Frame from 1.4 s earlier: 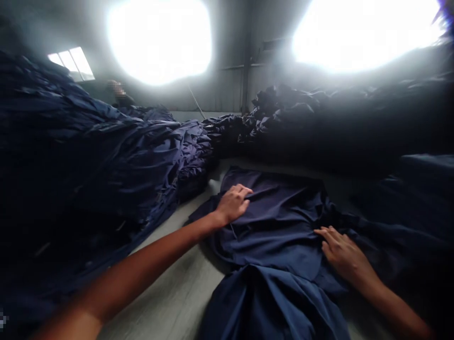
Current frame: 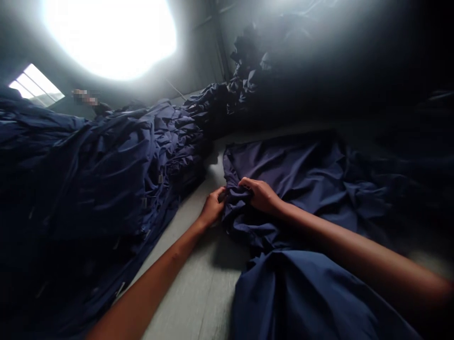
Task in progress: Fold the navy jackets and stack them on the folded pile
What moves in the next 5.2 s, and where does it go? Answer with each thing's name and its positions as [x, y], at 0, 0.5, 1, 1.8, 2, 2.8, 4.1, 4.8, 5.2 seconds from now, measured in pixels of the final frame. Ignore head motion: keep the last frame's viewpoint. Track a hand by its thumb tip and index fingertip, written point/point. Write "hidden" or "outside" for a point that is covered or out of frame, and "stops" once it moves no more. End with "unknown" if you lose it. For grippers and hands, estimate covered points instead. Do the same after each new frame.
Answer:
left hand: [233, 196]/[233, 191] [202, 180]/[201, 179] [218, 193]/[226, 191] [215, 188]/[216, 187] [204, 183]/[199, 186] [220, 197]/[219, 201] [215, 179]/[216, 181] [223, 200]/[223, 195] [189, 176]/[193, 159]
right hand: [250, 195]/[237, 187] [247, 190]/[239, 174] [251, 193]/[231, 191] [250, 192]/[234, 189] [249, 190]/[235, 185] [257, 198]/[235, 192] [255, 196]/[232, 181] [255, 196]/[232, 186] [256, 197]/[232, 188]

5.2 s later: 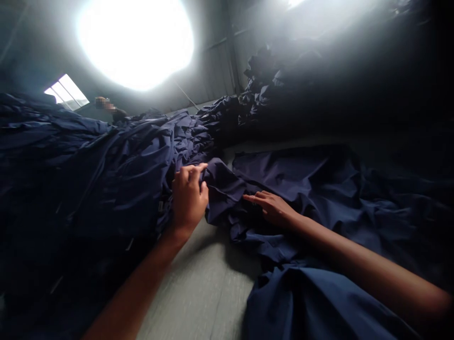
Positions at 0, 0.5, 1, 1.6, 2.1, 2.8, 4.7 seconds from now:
navy hooded jacket: [305, 225] [307, 224] [293, 222] [298, 233] [289, 230] [288, 223] [272, 215]
left hand: [203, 182]/[208, 166] [218, 214]/[223, 203] [233, 198]/[234, 188] [210, 218]/[221, 196] [230, 202]/[232, 190] [246, 170]/[241, 164] [384, 209]/[393, 189]
right hand: [266, 208]/[242, 197] [257, 206]/[246, 189] [263, 191]/[257, 179] [391, 201]/[376, 188] [354, 201]/[346, 192] [334, 165]/[332, 159] [356, 163]/[357, 158]

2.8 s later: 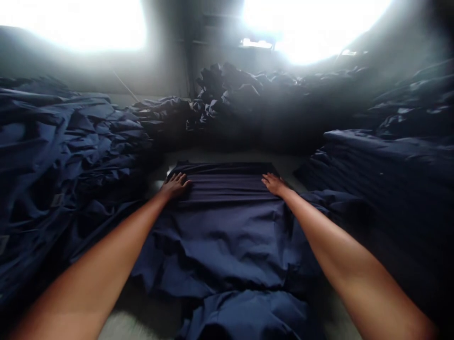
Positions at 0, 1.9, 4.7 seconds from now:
navy hooded jacket: [227, 234] [210, 229] [226, 230]
left hand: [189, 181]/[185, 175] [287, 216]/[292, 200] unknown
right hand: [263, 180]/[263, 175] [273, 181]/[274, 177] [325, 214]/[316, 210]

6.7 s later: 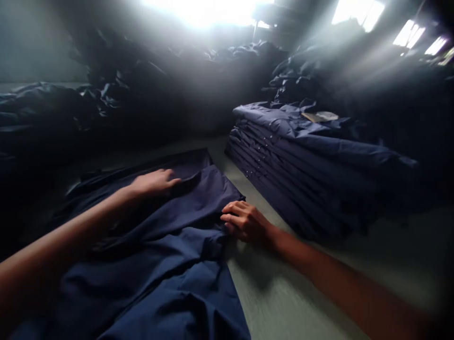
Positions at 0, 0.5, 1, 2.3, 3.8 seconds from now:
navy hooded jacket: [156, 241] [154, 232] [145, 230] [160, 235] [158, 239]
right hand: [228, 223]/[222, 221] [226, 213]/[237, 181] [226, 213]/[234, 184] [227, 219]/[222, 206] [165, 193]/[161, 185]

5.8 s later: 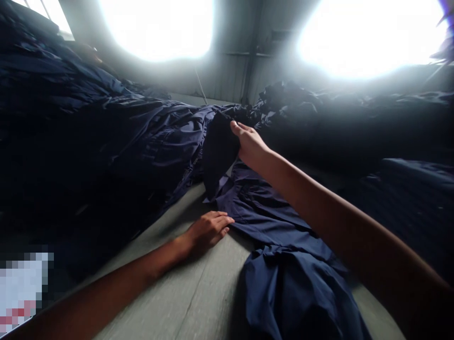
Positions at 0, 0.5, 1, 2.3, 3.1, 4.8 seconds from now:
navy hooded jacket: [280, 215] [289, 213] [282, 211] [269, 216] [264, 215] [263, 209]
left hand: [229, 231]/[239, 228] [229, 228]/[237, 219] [225, 224]/[224, 217] [237, 195]/[239, 184] [232, 187]/[232, 181] [246, 176]/[243, 170]
right hand: [229, 121]/[225, 122] [288, 100]/[282, 100] [327, 125]/[313, 133] [293, 208]/[292, 195] [304, 213]/[302, 203] [300, 199]/[295, 189]

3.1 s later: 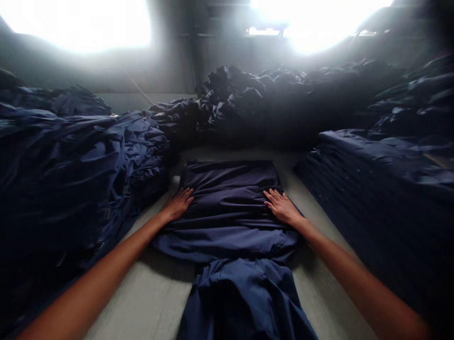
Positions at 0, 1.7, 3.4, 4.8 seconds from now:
navy hooded jacket: [231, 217] [227, 213] [230, 244] [228, 203]
left hand: [192, 199]/[192, 192] [203, 185]/[200, 178] [212, 297]/[212, 303] [219, 194]/[217, 195]
right hand: [266, 205]/[264, 194] [259, 192]/[254, 183] [293, 288]/[280, 281] [259, 190]/[257, 192]

